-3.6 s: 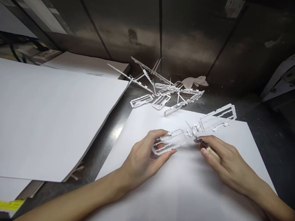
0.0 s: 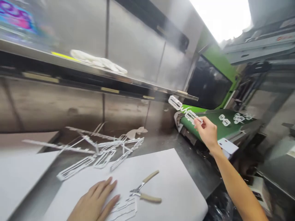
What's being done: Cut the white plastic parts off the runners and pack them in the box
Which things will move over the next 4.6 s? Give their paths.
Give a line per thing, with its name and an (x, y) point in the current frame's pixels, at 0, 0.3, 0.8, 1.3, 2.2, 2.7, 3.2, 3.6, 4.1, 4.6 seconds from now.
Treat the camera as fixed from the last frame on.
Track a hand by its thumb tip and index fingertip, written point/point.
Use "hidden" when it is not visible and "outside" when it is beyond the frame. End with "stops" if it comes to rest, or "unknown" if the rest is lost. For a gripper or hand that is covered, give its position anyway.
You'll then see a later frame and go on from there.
white plastic runner with frames: (185, 111) (141, 158) (133, 164) (138, 167) (132, 166) (138, 165) (136, 166) (133, 169) (133, 167) (137, 172)
right hand: (194, 120)/(194, 122) (157, 156)/(158, 158) unknown

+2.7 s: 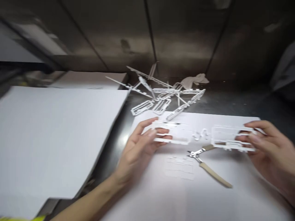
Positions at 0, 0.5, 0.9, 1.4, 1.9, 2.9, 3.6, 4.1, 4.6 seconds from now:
beige-handled flush cutters: (206, 161) (206, 161) (206, 161) (206, 161) (206, 161) (208, 158) (213, 162) (205, 155) (204, 154)
white plastic runner with frames: (202, 134) (199, 133) (194, 136) (194, 133) (199, 142) (195, 129) (207, 142) (201, 142) (202, 142)
left hand: (155, 130)/(155, 119) (152, 132)/(152, 122) (160, 130)/(153, 120) (161, 134)/(158, 128) (177, 161)/(178, 139) (169, 145)/(173, 149) (177, 158)/(182, 159) (180, 166)/(176, 137) (179, 167)/(177, 147)
right hand: (244, 133)/(242, 125) (241, 134)/(242, 125) (247, 139)/(240, 131) (239, 129)/(236, 122) (242, 133)/(249, 137) (213, 166)/(199, 150) (206, 165)/(200, 157) (208, 158)/(214, 174) (205, 157)/(215, 173)

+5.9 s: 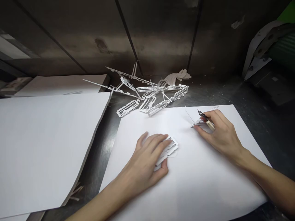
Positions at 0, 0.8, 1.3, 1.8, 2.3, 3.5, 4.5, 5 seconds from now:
beige-handled flush cutters: (207, 120) (227, 116) (210, 155) (197, 137) (194, 140) (189, 139) (190, 142) (188, 142)
white plastic runner with frames: (199, 123) (206, 130) (184, 176) (156, 136) (165, 135) (157, 128) (172, 147) (169, 145)
white plastic frame piece: (167, 150) (149, 141) stops
left hand: (162, 158)/(173, 143) (161, 149)/(158, 123) (188, 196)/(173, 170) (154, 144)/(150, 143) (155, 140)/(148, 139) (148, 140)/(158, 140) (173, 164)/(167, 141) (166, 158)/(163, 135)
right hand: (198, 125)/(201, 119) (211, 123)/(215, 122) (207, 142)/(199, 146) (198, 143)/(193, 136) (194, 142)/(189, 141) (192, 143)/(190, 149) (194, 145)/(202, 160) (192, 145)/(193, 158)

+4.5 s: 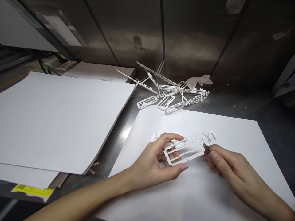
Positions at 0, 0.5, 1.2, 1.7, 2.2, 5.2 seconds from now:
beige-handled flush cutters: (208, 149) (205, 149) (204, 150) (204, 153) (203, 153) (211, 160)
left hand: (187, 167)/(182, 142) (179, 158)/(183, 136) (180, 158)/(185, 136) (179, 159)/(186, 137) (183, 162)/(187, 142) (167, 139)/(160, 108)
right hand: (210, 154)/(214, 172) (208, 153)/(207, 166) (210, 154)/(205, 165) (207, 157)/(207, 169) (208, 158)/(212, 172) unknown

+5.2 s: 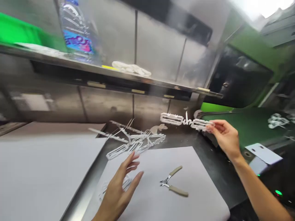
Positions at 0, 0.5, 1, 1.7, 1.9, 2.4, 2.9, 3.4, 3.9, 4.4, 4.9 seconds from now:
beige-handled flush cutters: (172, 182) (172, 182) (172, 182) (172, 182) (172, 182) (172, 182) (172, 182) (171, 198) (172, 179) (169, 182) (167, 180)
white plastic runner with frames: (186, 122) (149, 158) (161, 159) (153, 158) (154, 158) (159, 164) (149, 155) (152, 158) (159, 161) (163, 167) (162, 166)
left hand: (138, 170)/(133, 151) (125, 165)/(128, 156) (127, 164)/(129, 153) (133, 158)/(125, 155) (134, 158)/(125, 155) (144, 176)/(140, 174) (138, 166)/(139, 171) (140, 179)/(140, 165) (145, 182)/(147, 164) (147, 190)/(150, 168) (148, 190)/(150, 169)

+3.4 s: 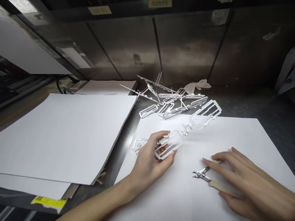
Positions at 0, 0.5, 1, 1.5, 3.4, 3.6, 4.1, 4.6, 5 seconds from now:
beige-handled flush cutters: (213, 181) (219, 166) (214, 167) (209, 163) (212, 168) stops
white plastic runner with frames: (187, 130) (198, 138) (205, 148) (203, 145) hidden hidden hidden hidden hidden
white plastic runner with frames: (185, 108) (185, 108) (185, 108) (185, 108) (187, 108) (170, 111) (205, 135) (204, 131) (189, 126)
left hand: (171, 151)/(170, 135) (177, 158)/(179, 139) (180, 167)/(184, 146) (182, 166)/(184, 147) (175, 120)/(175, 118) (166, 117)/(170, 116) (163, 134)/(165, 126) (163, 138)/(158, 118) (158, 131)/(150, 115)
right hand: (224, 188)/(203, 162) (213, 170)/(205, 157) (208, 168)/(203, 168) (206, 163)/(214, 176) unknown

